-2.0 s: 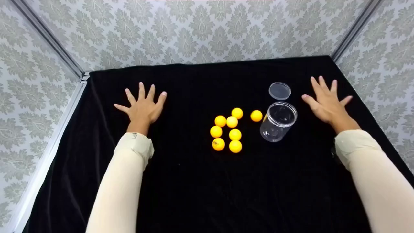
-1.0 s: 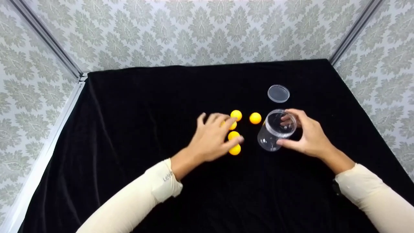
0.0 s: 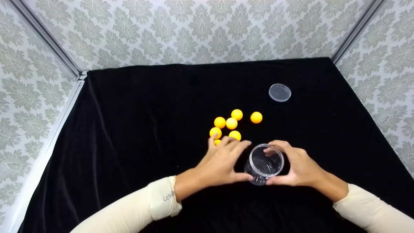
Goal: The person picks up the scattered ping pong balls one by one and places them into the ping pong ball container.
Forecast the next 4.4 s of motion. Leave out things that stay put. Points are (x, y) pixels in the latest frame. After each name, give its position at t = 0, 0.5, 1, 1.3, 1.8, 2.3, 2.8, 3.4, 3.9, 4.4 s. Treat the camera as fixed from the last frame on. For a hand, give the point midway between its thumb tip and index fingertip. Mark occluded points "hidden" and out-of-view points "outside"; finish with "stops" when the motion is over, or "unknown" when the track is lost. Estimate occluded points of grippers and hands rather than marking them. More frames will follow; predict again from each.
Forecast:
orange ping pong ball: (218, 144) (218, 144) (218, 146) (219, 145) (234, 143) (257, 151) (270, 161) (259, 176) stops
left hand: (247, 158) (220, 146) (216, 146) (217, 144) (232, 142) (255, 150) (269, 159) (267, 160) (260, 154) (246, 138)

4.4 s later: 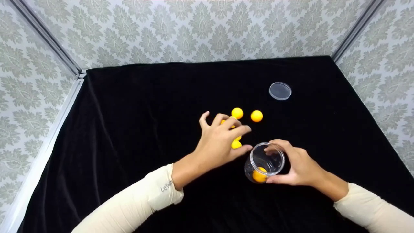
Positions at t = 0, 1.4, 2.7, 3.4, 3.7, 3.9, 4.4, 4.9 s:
orange ping pong ball: (236, 146) (237, 147) (259, 141) (269, 154) (268, 157) (257, 159) stops
left hand: (246, 137) (235, 145) (258, 140) (268, 153) (268, 153) (266, 152) (261, 143) (242, 120)

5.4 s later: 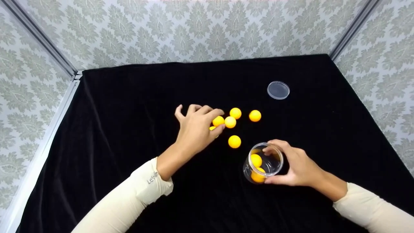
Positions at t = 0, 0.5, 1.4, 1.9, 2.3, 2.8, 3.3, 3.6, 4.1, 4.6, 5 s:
orange ping pong ball: (212, 129) (212, 129) (213, 133) (221, 132) (235, 135) (253, 143) (268, 156) (269, 156) (261, 162) (253, 167) (253, 167)
left hand: (220, 118) (212, 124) (212, 132) (220, 131) (234, 134) (251, 143) (266, 154) (267, 154) (265, 153) (252, 132) (242, 126)

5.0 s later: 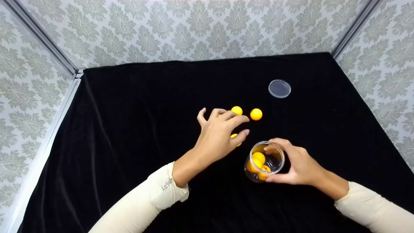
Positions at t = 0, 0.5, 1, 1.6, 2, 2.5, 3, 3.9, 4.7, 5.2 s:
orange ping pong ball: (235, 140) (235, 140) (235, 140) (236, 141) (236, 140) (238, 134) (246, 129) (273, 156) (269, 161) (269, 161)
left hand: (244, 124) (236, 127) (239, 136) (236, 139) (235, 138) (238, 132) (247, 128) (272, 153) (272, 155) (269, 145)

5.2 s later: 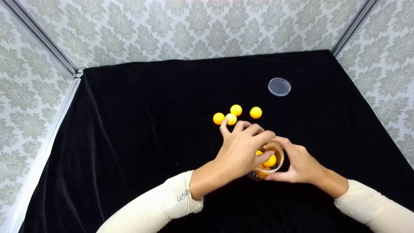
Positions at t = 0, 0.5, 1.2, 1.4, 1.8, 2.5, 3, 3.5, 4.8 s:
pale orange ping pong ball: (231, 119) (231, 119) (231, 119) (231, 119) (233, 119) (233, 120) (234, 120) (244, 122) (266, 144)
left hand: (268, 143) (253, 125) (236, 117) (235, 116) (233, 117) (232, 119) (233, 120) (244, 120) (266, 144)

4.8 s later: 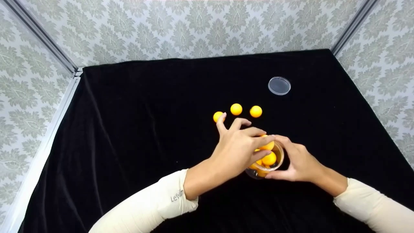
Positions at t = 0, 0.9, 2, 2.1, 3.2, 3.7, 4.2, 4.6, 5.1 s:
pale orange ping pong ball: (267, 143) (259, 150) stops
orange ping pong ball: (256, 111) (256, 111) (256, 111) (256, 111) (257, 112) (258, 111) (260, 107) (262, 111) (272, 139)
left hand: (267, 143) (266, 139) (260, 109) (259, 109) (255, 110) (254, 109) (258, 106) (260, 111) (269, 137)

